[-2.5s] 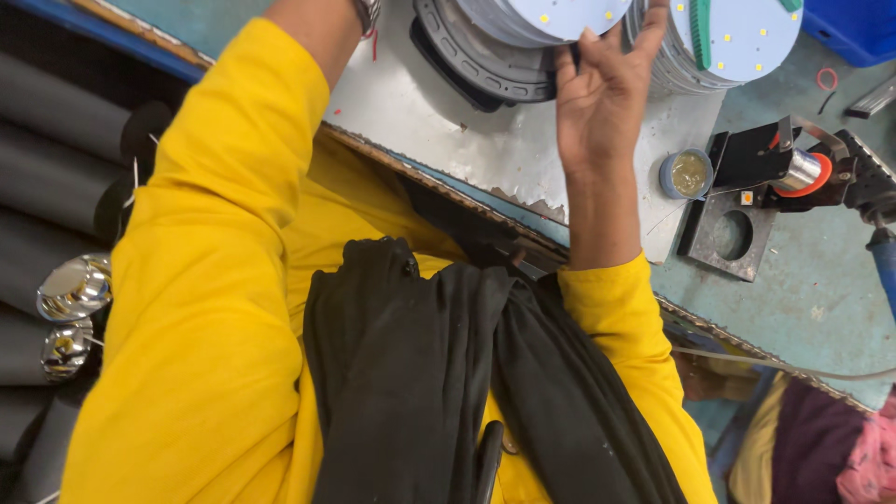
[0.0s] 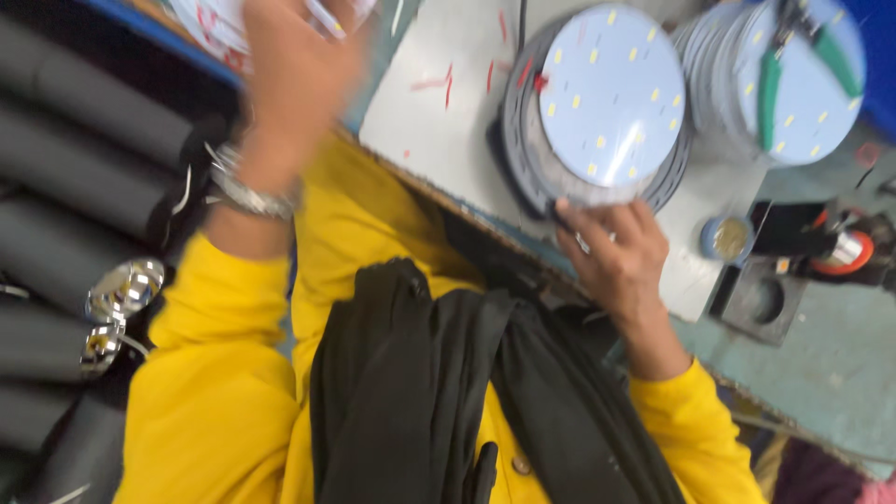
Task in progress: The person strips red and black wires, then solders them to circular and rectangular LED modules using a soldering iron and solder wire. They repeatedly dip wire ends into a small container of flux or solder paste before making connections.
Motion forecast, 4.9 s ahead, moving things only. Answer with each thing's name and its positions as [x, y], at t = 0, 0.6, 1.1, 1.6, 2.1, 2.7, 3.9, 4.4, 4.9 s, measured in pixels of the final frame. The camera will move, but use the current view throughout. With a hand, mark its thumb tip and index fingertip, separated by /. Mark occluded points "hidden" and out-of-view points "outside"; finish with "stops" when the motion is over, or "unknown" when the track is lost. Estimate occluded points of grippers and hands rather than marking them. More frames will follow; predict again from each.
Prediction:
short red wire: [430, 84] [429, 84] [527, 157] [587, 228] [593, 230] [571, 266] [626, 279] [622, 274] [616, 264]
small blue flux container: [725, 238] [725, 238] [725, 238] [725, 238] [725, 238] [725, 238] [657, 298] [644, 294] [697, 285]
round grey housing with LED disc: [599, 112] [614, 151] stops
left hand: [389, 29]/[396, 8] [413, 100]/[420, 77] [503, 163]/[498, 151] [576, 234]/[576, 220] [575, 230]/[583, 207] [561, 262]/[565, 257] [606, 283]/[613, 277] [604, 284]/[611, 271] [589, 264]/[602, 250]
right hand: [564, 228]/[564, 203] [572, 262]/[574, 238] [585, 240]/[621, 196] [583, 227]/[607, 219] [592, 242]/[617, 245] [673, 271]/[724, 266] [602, 306]/[736, 313] [597, 304]/[716, 307] [650, 291]/[771, 282]

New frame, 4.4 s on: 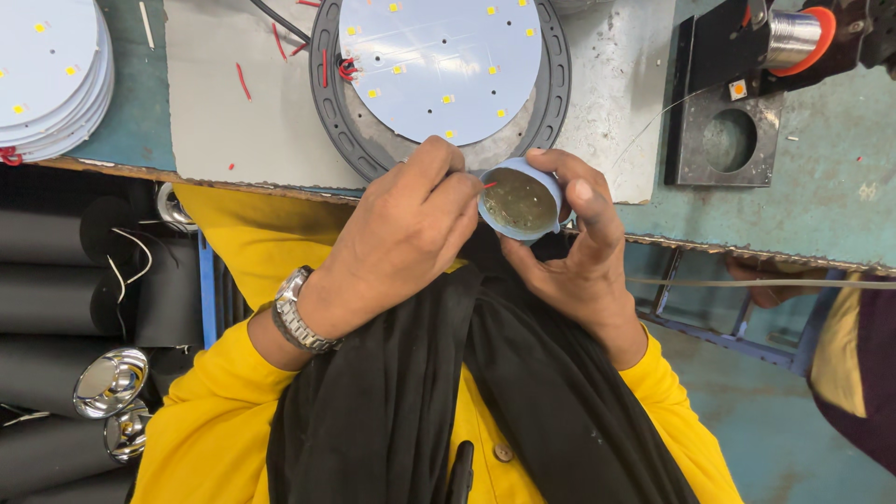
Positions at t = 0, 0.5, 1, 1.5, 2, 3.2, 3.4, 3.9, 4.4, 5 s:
short red wire: [487, 186] [465, 179] [300, 108] [347, 53] [330, 50] [348, 100] [353, 101] [350, 74] [357, 80] [350, 70]
small blue flux container: [519, 199] [624, 151] [598, 142] stops
blue-handled soldering iron: hidden hidden hidden hidden hidden [615, 46] [619, 46] [685, 54] [685, 77] [663, 78]
left hand: [476, 205]/[473, 188] [442, 191]/[442, 171] [290, 120]/[278, 114] [334, 64]/[328, 43] [309, 62]/[302, 50] [341, 106]/[326, 88] [339, 107]/[331, 87] [344, 91]/[330, 67] [344, 92]/[330, 71] [337, 84]/[333, 60]
right hand: [503, 224]/[577, 185] [584, 179]/[704, 109] outside/[876, 143] outside outside [595, 6]/[593, 24] [597, 8]/[602, 24] [686, 17]/[671, 33] [700, 49]/[687, 50] [677, 51]/[673, 46]

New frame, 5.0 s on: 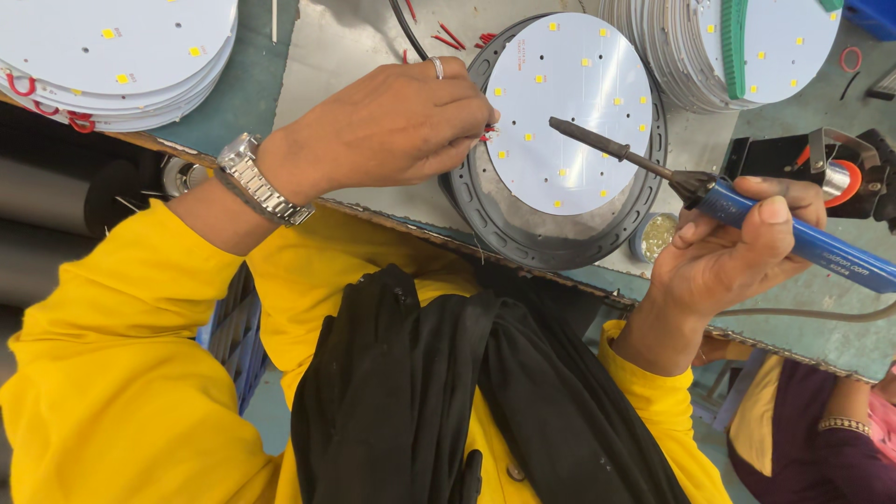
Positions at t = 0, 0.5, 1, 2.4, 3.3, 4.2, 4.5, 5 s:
short red wire: [484, 139] [482, 154] [482, 126] [486, 125] [487, 127] [489, 131] [484, 132] [443, 137]
blue-handled soldering iron: [728, 204] [733, 203] [740, 205] [683, 175] [695, 182] [698, 191] [859, 234] outside
left hand: [466, 146]/[473, 126] [460, 157]/[461, 143] [453, 192]/[457, 171] [469, 138]/[473, 118] [470, 138]/[466, 119] [465, 140]/[469, 120] [461, 141]/[465, 119] [441, 148]/[443, 134]
right hand: [785, 213]/[767, 198] [791, 214]/[763, 200] [802, 215]/[786, 198] [706, 161]/[703, 156] [701, 163]/[691, 168] [705, 170]/[693, 172] outside/[854, 273] outside

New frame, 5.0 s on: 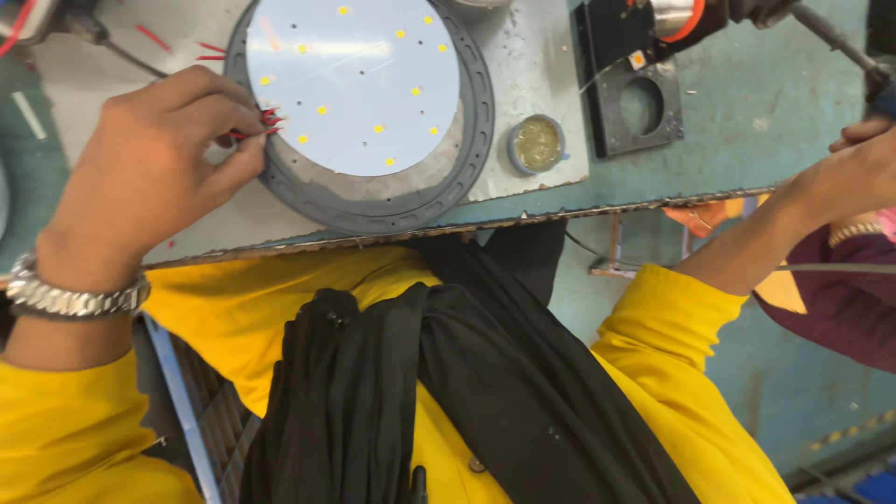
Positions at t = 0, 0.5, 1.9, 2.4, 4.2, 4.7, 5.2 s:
short red wire: [252, 133] [269, 107] [295, 88] [295, 89] [279, 72] [294, 60] [292, 62]
blue-handled soldering iron: [879, 84] hidden [780, 70] stops
left hand: [260, 145]/[248, 130] [285, 129]/[248, 94] [295, 119]/[282, 83] [292, 115]/[279, 89] [269, 95]/[265, 95] [291, 88]/[278, 83] [295, 82]/[281, 81]
right hand: outside/[862, 130] [736, 70]/[730, 73] [307, 72]/[309, 62] [313, 77]/[311, 63] outside unknown

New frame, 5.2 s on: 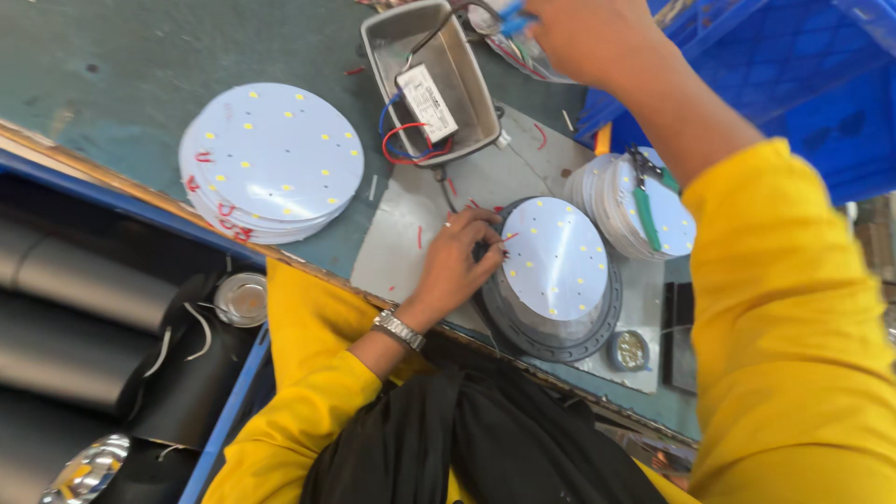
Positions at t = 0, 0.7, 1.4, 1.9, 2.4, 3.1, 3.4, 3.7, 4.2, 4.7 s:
short red wire: [505, 239] [507, 240] [513, 237] [514, 236] [513, 236] [508, 245] [506, 256] [505, 260] hidden hidden
blue-handled wire cutters: [514, 20] [537, 164] [547, 270] [543, 266] [541, 265] [531, 252] [532, 226] [533, 211] [534, 184] [534, 184]
green-handled wire strippers: [650, 189] [650, 189] [650, 189] [650, 189] [650, 189] [650, 189] [650, 189] [653, 195] [661, 207] [629, 298]
left hand: [500, 249]/[491, 244] [498, 251]/[491, 247] [503, 250]/[497, 248] [502, 250]/[494, 250] [503, 249]/[495, 248] [500, 250]/[494, 248] [500, 257]/[494, 252] [497, 260]/[495, 256] [501, 265]/[496, 261] [514, 284]/[510, 278]
right hand: [534, 54]/[535, 32] [537, 186]/[537, 151] [556, 267]/[533, 269] [549, 262]/[528, 266] [547, 262]/[528, 267] [546, 257]/[537, 249] unknown

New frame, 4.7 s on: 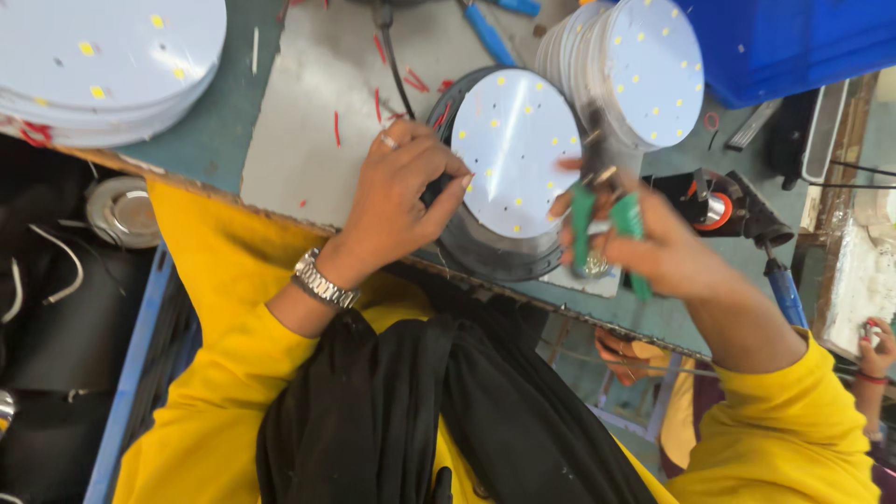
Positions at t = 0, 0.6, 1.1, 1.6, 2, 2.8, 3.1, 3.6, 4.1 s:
short red wire: hidden [473, 172] hidden hidden hidden hidden hidden [458, 162] [437, 167]
green-handled wire strippers: [602, 207] [518, 217] [509, 216] [507, 215] [508, 213] [516, 213] [648, 100] hidden hidden
left hand: [463, 183]/[456, 176] [470, 181]/[460, 176] [466, 181]/[455, 177] [462, 180]/[456, 178] [461, 181]/[456, 176] [459, 180]/[454, 172] [456, 185]/[456, 175] [458, 185]/[453, 180] [432, 185]/[431, 185]
right hand: [608, 245]/[574, 164] [555, 267]/[503, 216] [544, 272]/[508, 220] [541, 270]/[511, 218] [538, 268]/[517, 214] [543, 267]/[522, 219] [582, 197]/[577, 127] [579, 95]/[571, 42] [640, 245]/[668, 158]

